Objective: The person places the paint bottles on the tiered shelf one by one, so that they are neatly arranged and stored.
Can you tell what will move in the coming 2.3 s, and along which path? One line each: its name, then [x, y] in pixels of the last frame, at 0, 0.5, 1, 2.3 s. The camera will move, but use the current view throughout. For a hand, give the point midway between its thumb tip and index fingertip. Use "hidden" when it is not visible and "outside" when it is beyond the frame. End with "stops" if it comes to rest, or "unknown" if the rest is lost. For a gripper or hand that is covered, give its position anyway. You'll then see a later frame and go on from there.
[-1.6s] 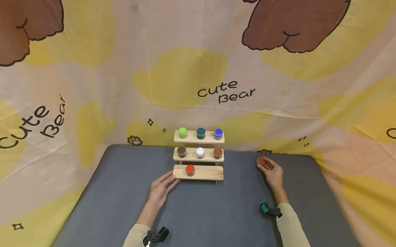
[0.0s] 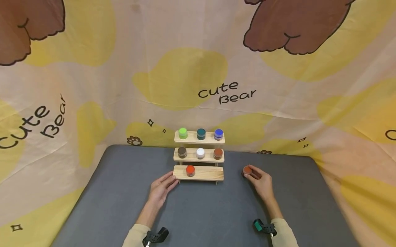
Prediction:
paint bottle with orange-brown lid: [247, 172] [241, 172] [234, 170] [212, 172]
right hand: [245, 170] [239, 171] [232, 169] [209, 170]

